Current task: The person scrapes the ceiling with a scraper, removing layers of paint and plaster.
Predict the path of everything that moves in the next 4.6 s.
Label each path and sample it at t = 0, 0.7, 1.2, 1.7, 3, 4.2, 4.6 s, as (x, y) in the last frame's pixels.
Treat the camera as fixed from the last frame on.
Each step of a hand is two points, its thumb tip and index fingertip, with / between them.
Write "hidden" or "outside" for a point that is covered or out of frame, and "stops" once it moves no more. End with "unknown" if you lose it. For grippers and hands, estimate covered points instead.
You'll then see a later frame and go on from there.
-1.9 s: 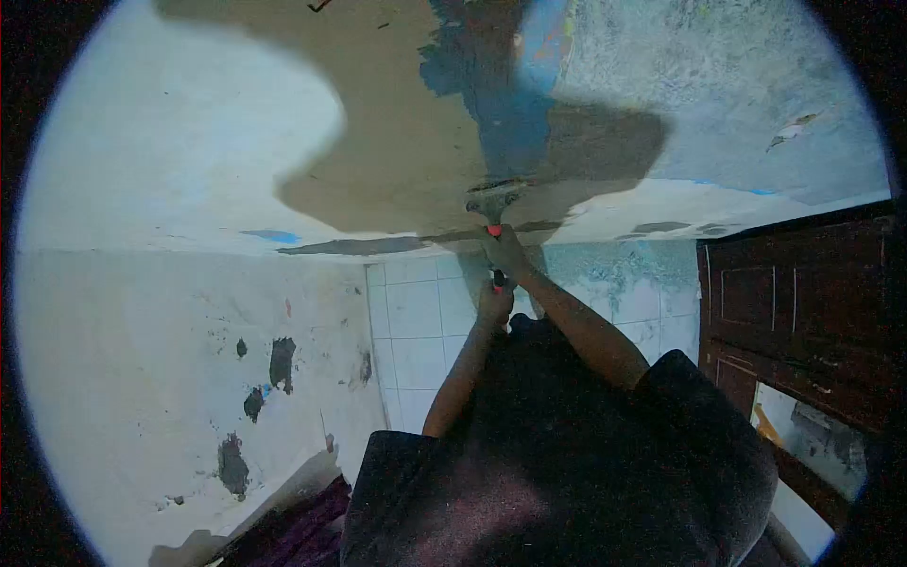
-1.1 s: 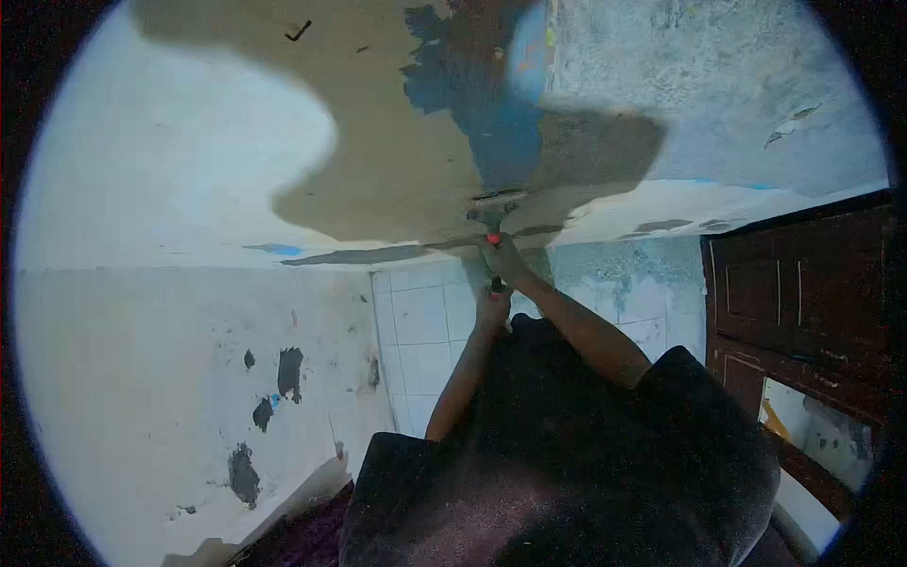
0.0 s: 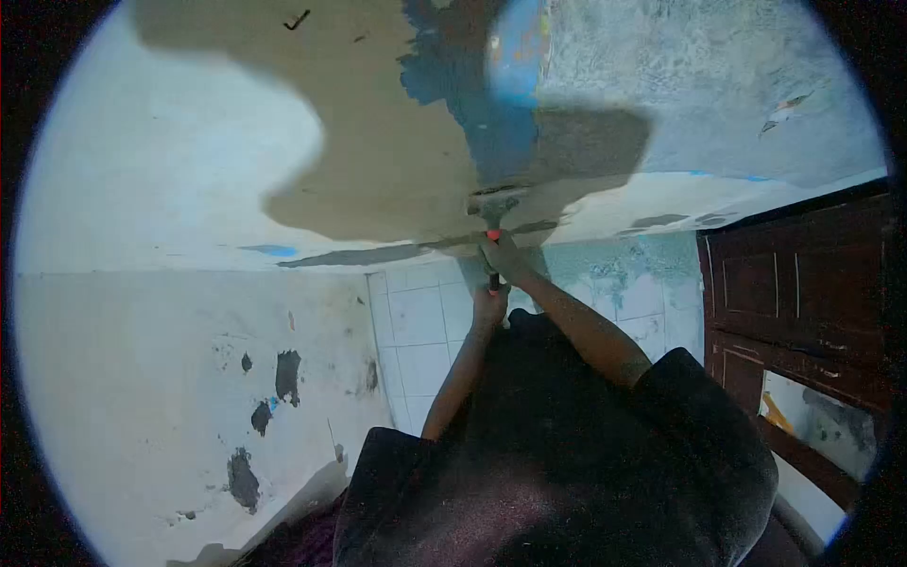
left hand: (505, 284)/(499, 287) (508, 283)/(504, 295) (506, 284)/(503, 298) (501, 287)/(498, 298) (512, 278)/(511, 286) (487, 213)/(503, 226) (481, 215)/(492, 230)
right hand: (475, 231)/(484, 247) (472, 234)/(483, 251) (467, 233)/(478, 252) (464, 238)/(473, 253) (471, 234)/(484, 251) (508, 314)/(513, 320) (499, 309)/(501, 314)

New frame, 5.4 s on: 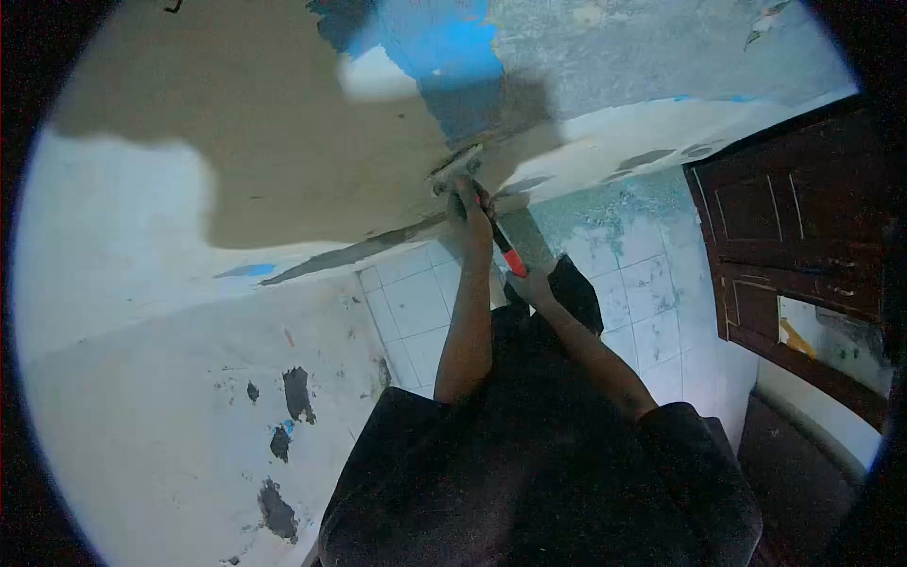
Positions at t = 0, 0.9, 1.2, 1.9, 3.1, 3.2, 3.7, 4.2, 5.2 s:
metal scraper with red and black handle: (486, 207) (485, 210) (485, 211) (484, 210) (492, 206) (494, 201) (496, 201) (505, 192) (523, 191)
left hand: (458, 181)/(479, 195) (460, 180)/(480, 194) (458, 183)/(478, 203) (452, 178)/(474, 197) (471, 174)/(484, 190) (476, 174)/(487, 190) (479, 174)/(489, 182) (491, 161)/(502, 176) (503, 158)/(518, 178)
right hand: (508, 275)/(516, 279) (506, 279)/(511, 276) (502, 278)/(510, 280) (498, 272)/(504, 269) (502, 268)/(511, 269) (504, 269)/(511, 270) (504, 267)/(511, 267) (510, 270)/(517, 267) (528, 264)/(540, 273)

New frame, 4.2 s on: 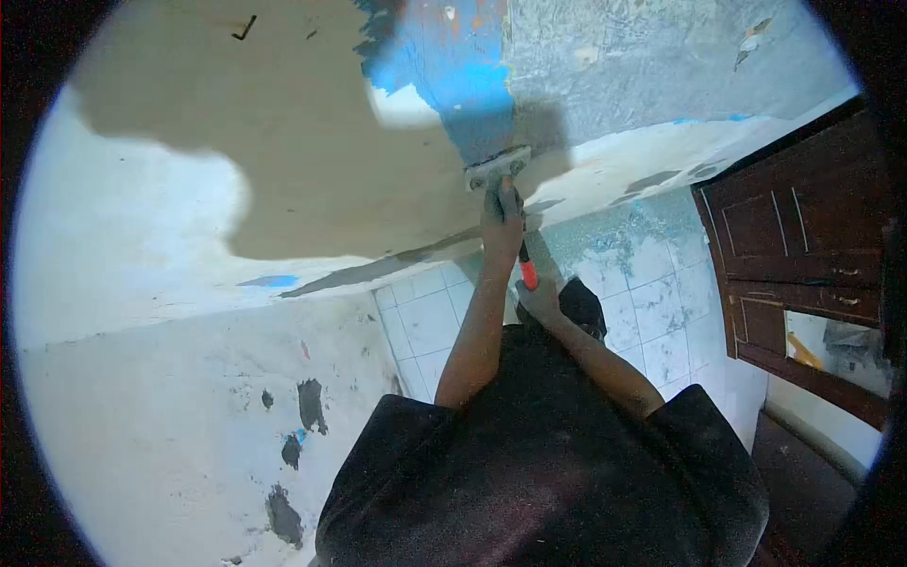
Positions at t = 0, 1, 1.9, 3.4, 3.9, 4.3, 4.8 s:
metal scraper with red and black handle: (519, 214) (536, 213) (535, 215) (498, 232) stops
left hand: (507, 185)/(517, 199) (518, 182)/(532, 201) (518, 184)/(530, 203) (483, 202)/(492, 215) (490, 194)/(503, 210) (481, 194)/(496, 213) (482, 196)/(495, 210)
right hand: (523, 288)/(529, 286) (540, 283)/(551, 292) (536, 281)/(545, 290) (495, 298)/(509, 304) (509, 295)/(521, 299) stops

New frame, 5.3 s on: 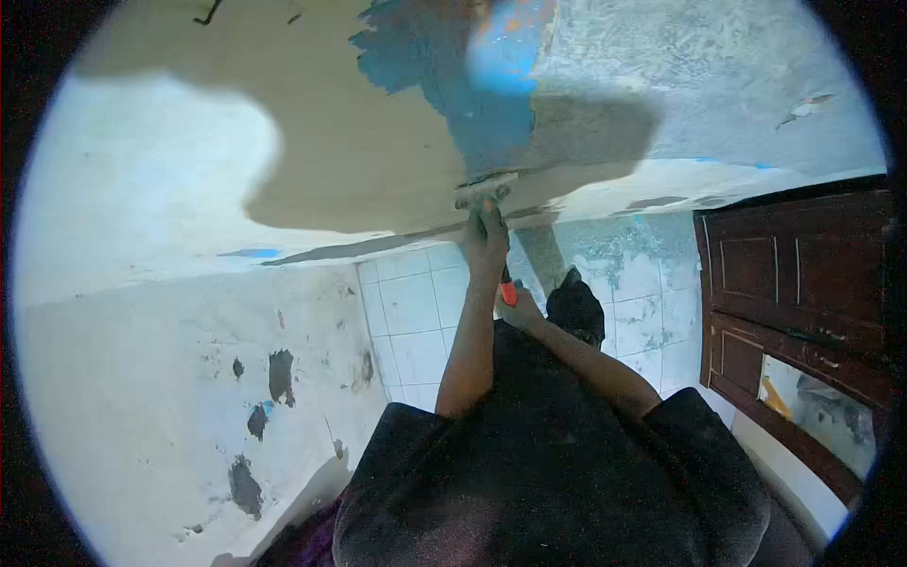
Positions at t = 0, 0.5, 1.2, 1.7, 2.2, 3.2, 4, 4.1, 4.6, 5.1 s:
metal scraper with red and black handle: (502, 234) (490, 234) (486, 226) (491, 242) (525, 231) (538, 231) (535, 229) (535, 229) (540, 221) (536, 229)
left hand: (488, 202)/(499, 219) (478, 204)/(489, 220) (475, 193)/(485, 213) (480, 219)/(493, 231) (518, 202)/(528, 217) (529, 197)/(538, 219) (520, 197)/(534, 225) (520, 196)/(534, 225) (530, 191)/(539, 215) (519, 197)/(533, 224)
right hand: (493, 299)/(502, 303) (484, 296)/(491, 299) (478, 281)/(485, 287) (486, 303)/(500, 309) (509, 296)/(517, 302) (525, 296)/(530, 308) (522, 296)/(531, 304) (524, 298)/(532, 303) (518, 287)/(528, 294) (523, 293)/(532, 301)

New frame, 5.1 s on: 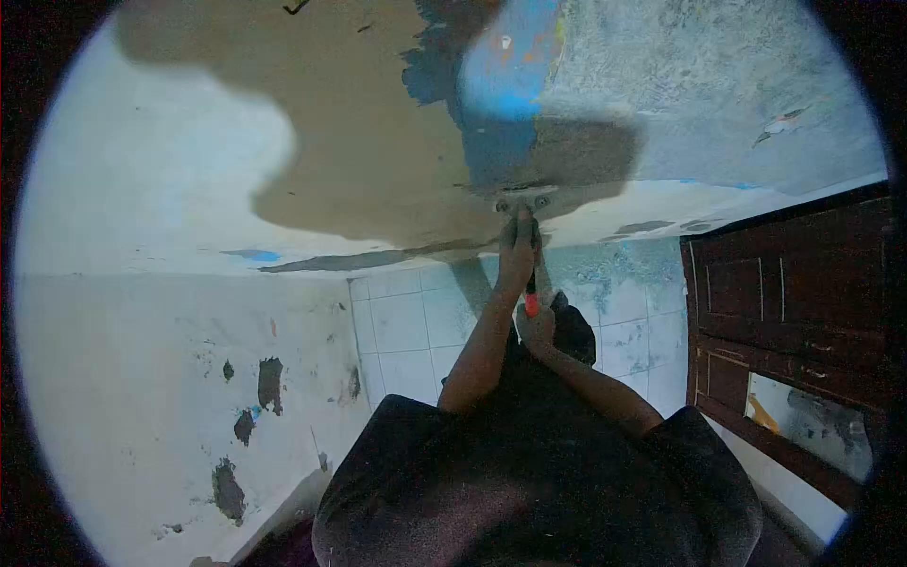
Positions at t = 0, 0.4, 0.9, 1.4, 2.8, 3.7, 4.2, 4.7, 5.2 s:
metal scraper with red and black handle: (533, 242) (506, 248) (501, 252) (503, 252) (505, 252) stops
left hand: (520, 209)/(532, 234) (501, 218)/(510, 237) stops
right hand: (518, 305)/(525, 313) (489, 318)/(497, 324) (482, 317)/(496, 330) (484, 314)/(496, 324) (495, 310)/(505, 316) (502, 305)/(511, 312) (501, 312)/(509, 316) (501, 303)/(509, 309) (501, 304)/(509, 312)

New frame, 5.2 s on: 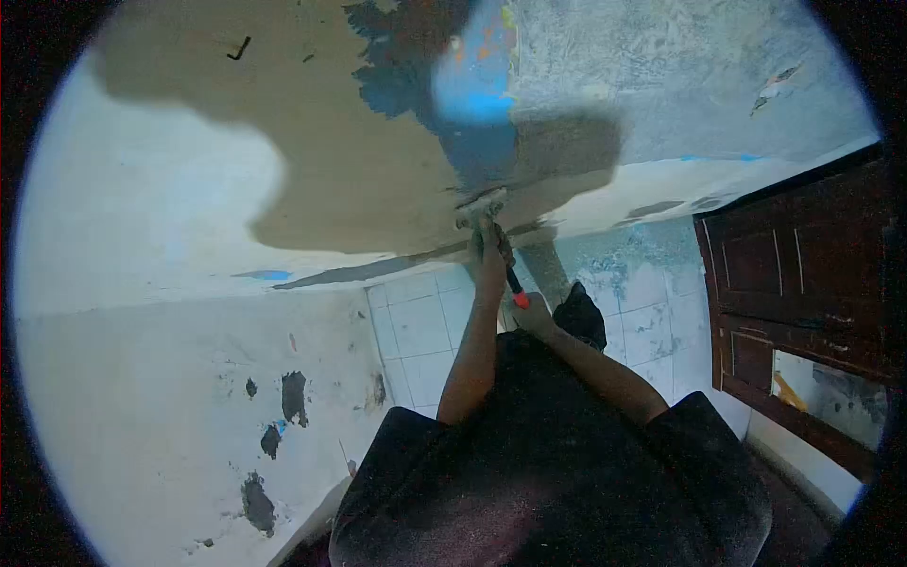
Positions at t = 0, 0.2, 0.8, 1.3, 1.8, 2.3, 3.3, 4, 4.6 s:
metal scraper with red and black handle: (505, 247) (505, 240) (504, 247) (503, 241) (504, 247) (507, 237) (496, 249) (494, 243) (484, 249)
left hand: (484, 220)/(498, 240) (485, 216)/(498, 238) (483, 225)/(497, 242) (482, 221)/(497, 235) (481, 222)/(496, 241) (480, 214)/(495, 232) (475, 225)/(490, 240) (472, 220)/(488, 227) (464, 223)/(477, 245)
right hand: (505, 303)/(514, 310) (502, 303)/(511, 308) (510, 306)/(515, 314) (507, 301)/(518, 309) (510, 306)/(517, 306) (514, 293)/(519, 301) (494, 306)/(505, 313) (489, 300)/(503, 306) (484, 307)/(502, 316)

